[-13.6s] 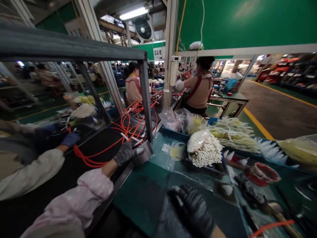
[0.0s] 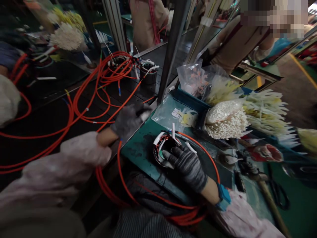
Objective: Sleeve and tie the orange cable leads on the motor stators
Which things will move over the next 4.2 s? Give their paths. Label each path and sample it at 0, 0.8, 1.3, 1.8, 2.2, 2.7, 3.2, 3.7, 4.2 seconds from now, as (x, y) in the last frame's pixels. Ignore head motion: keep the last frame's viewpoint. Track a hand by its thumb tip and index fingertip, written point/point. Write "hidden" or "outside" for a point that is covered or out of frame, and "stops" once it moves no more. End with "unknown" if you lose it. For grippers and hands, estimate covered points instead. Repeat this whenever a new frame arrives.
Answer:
motor stator with orange cable: (166, 149) (167, 151) (166, 150) (168, 150) (167, 168) (168, 170) (169, 170) (172, 168) (176, 170)
small green circuit board: (162, 155) (161, 156) (160, 156) (161, 160) (159, 180) hidden hidden hidden (174, 185)
black wire with white connector: (145, 115) (152, 95) (92, 140) outside outside outside outside outside hidden
left hand: (148, 116)/(150, 114) (103, 114)/(104, 110) unknown
right hand: (162, 162)/(161, 155) (162, 160)/(162, 155) (162, 161)/(161, 155) (162, 163)/(160, 159) (162, 185)/(158, 178) (161, 195)/(158, 184) (157, 195)/(156, 181) (186, 202)/(176, 200) (179, 181)/(188, 160)

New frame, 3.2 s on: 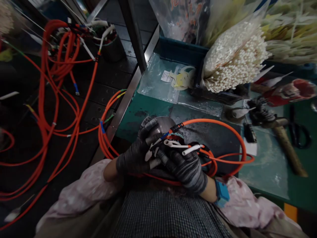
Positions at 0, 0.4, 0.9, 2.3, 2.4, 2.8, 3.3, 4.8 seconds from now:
motor stator with orange cable: (165, 140) (165, 138) (171, 139) (174, 136) (176, 136) (183, 135) (174, 117) (168, 114)
small green circuit board: hidden hidden (170, 153) (171, 151) (172, 151) (177, 151) (169, 127) (173, 124)
left hand: (161, 158)/(162, 134) (160, 154)/(163, 133) (167, 155)/(175, 129) (179, 151)/(171, 131) (179, 149)/(174, 128) (179, 149)/(188, 128) (174, 128)/(178, 99) (171, 128)/(172, 129)
right hand: (159, 163)/(156, 153) (185, 165)/(174, 165) (178, 148)/(183, 126) (180, 144)/(182, 132) (187, 142)/(185, 128) (189, 147)/(184, 141) (180, 126)/(183, 128) (186, 129)/(179, 128)

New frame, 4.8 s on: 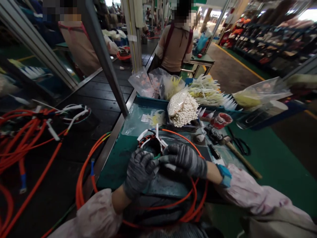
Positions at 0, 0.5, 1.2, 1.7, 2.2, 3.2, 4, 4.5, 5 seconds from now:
motor stator with orange cable: (151, 149) (152, 150) (151, 150) (152, 151) (151, 146) (152, 149) (152, 150) (152, 146) (151, 157)
small green circuit board: (157, 157) (158, 156) (158, 158) (157, 158) (158, 157) (158, 157) (160, 157) (156, 158) (155, 165)
small dark pliers: hidden (207, 124) (180, 153) (209, 136) stops
left hand: (156, 161)/(157, 162) (156, 160)/(157, 161) (158, 160)/(157, 162) (158, 161)/(158, 159) (159, 162)/(159, 161) (159, 162)/(159, 161) (157, 160)/(158, 160) (154, 161)/(156, 158) (143, 162)/(146, 162)
right hand: (167, 160)/(162, 159) (188, 125)/(189, 123) (187, 152)/(189, 151) (160, 163)/(160, 163) (155, 154)/(156, 156) (160, 164)/(159, 164) (161, 181)/(160, 178) (165, 135)/(164, 126) (152, 150)/(146, 144)

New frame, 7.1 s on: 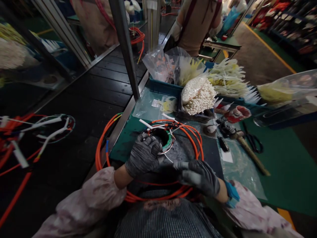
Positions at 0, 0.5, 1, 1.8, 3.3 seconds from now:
motor stator with orange cable: (160, 140) (159, 138) (158, 141) (156, 140) (172, 157)
small green circuit board: (168, 141) hidden hidden hidden (176, 159)
left hand: (164, 152)/(160, 148) (164, 152)/(164, 148) (166, 152)/(161, 149) (163, 148)/(165, 149) (163, 157)/(167, 142)
right hand: (178, 172)/(168, 171) (163, 141)/(159, 142) (166, 144)/(164, 144) (155, 137)/(153, 140) (181, 176)/(178, 164)

